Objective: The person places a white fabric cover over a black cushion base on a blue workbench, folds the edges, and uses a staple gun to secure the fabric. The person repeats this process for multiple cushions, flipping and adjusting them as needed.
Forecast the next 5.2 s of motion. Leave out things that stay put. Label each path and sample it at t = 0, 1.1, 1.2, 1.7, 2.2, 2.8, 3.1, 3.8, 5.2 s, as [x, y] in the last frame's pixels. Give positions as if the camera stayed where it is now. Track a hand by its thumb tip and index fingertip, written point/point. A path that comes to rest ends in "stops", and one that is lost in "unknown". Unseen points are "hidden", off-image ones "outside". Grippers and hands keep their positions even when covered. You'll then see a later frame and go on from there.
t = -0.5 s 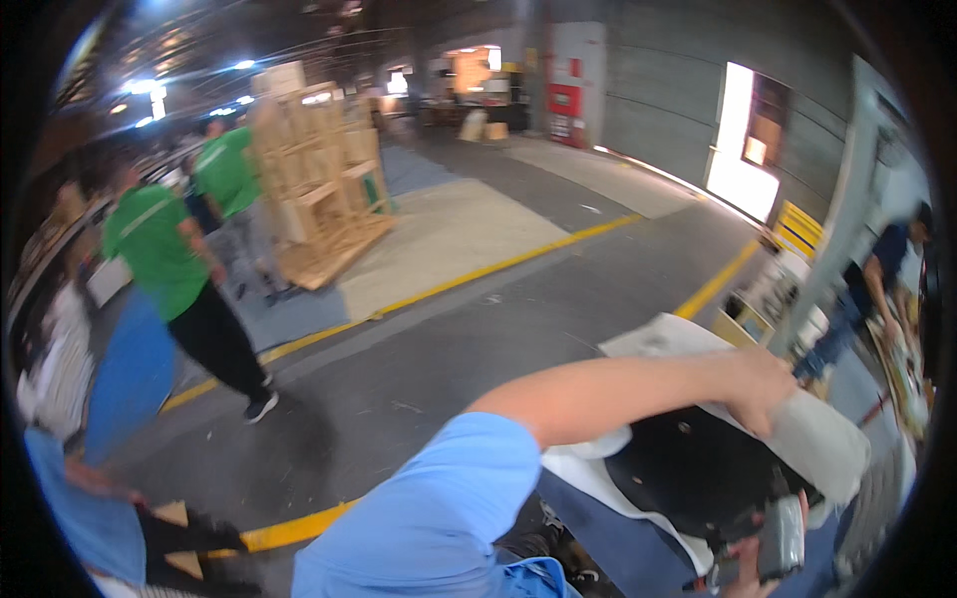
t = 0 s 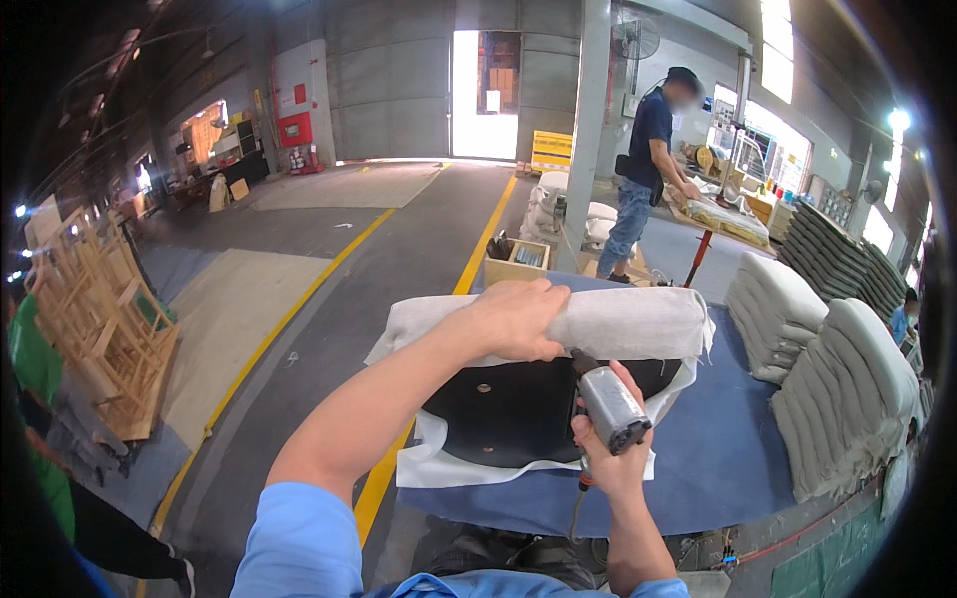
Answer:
black seat cushion with white fabric cover: [531, 381] [475, 361] [487, 359] [493, 401] [581, 458] [558, 451] [496, 443] [484, 451] [480, 459]
silver pneumatic staple gun: [606, 407] [667, 459] [681, 467] hidden hidden hidden [654, 482] stops
left hand: [553, 352]/[558, 298] [403, 371]/[396, 316] [411, 376]/[398, 320] [530, 378]/[501, 334] [555, 460]/[546, 439] [468, 442]/[452, 434] [416, 458]/[400, 450] [389, 420]/[385, 426] [384, 432]/[390, 441]
right hand: [573, 419]/[609, 369] [674, 457]/[692, 427] [689, 459]/[703, 437] [597, 435]/[597, 396] [748, 447]/[718, 444] [687, 446]/[676, 446] [593, 429]/[606, 414] [440, 551]/[417, 506] [405, 506]/[401, 470]

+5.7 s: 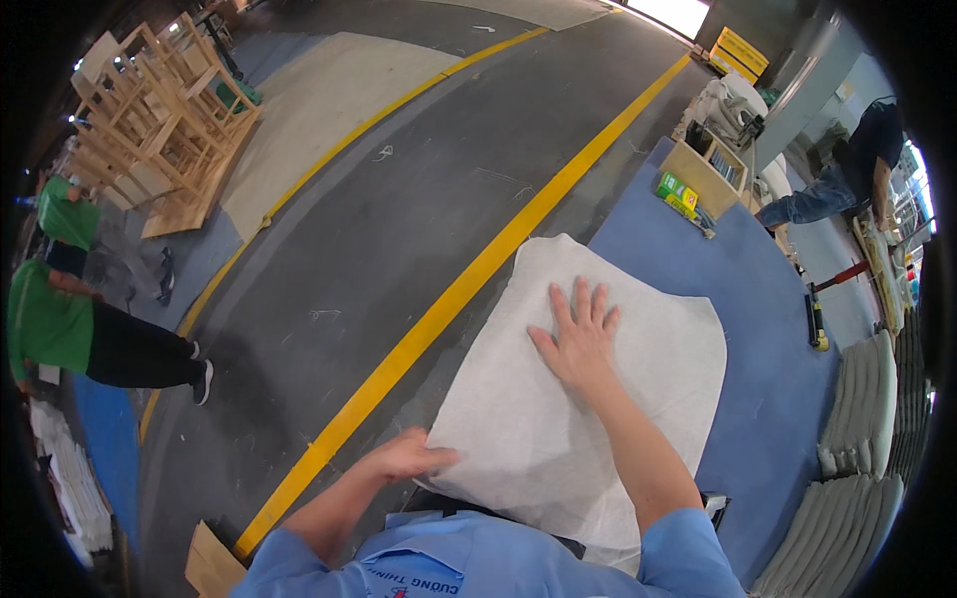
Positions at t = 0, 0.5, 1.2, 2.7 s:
left hand: [456, 455]/[455, 450] [430, 469]/[425, 469] [491, 339]/[479, 347] [489, 344]/[498, 361]
right hand: [539, 329]/[559, 290] [535, 336]/[553, 289] [657, 456]/[690, 416] [632, 394]/[668, 350]

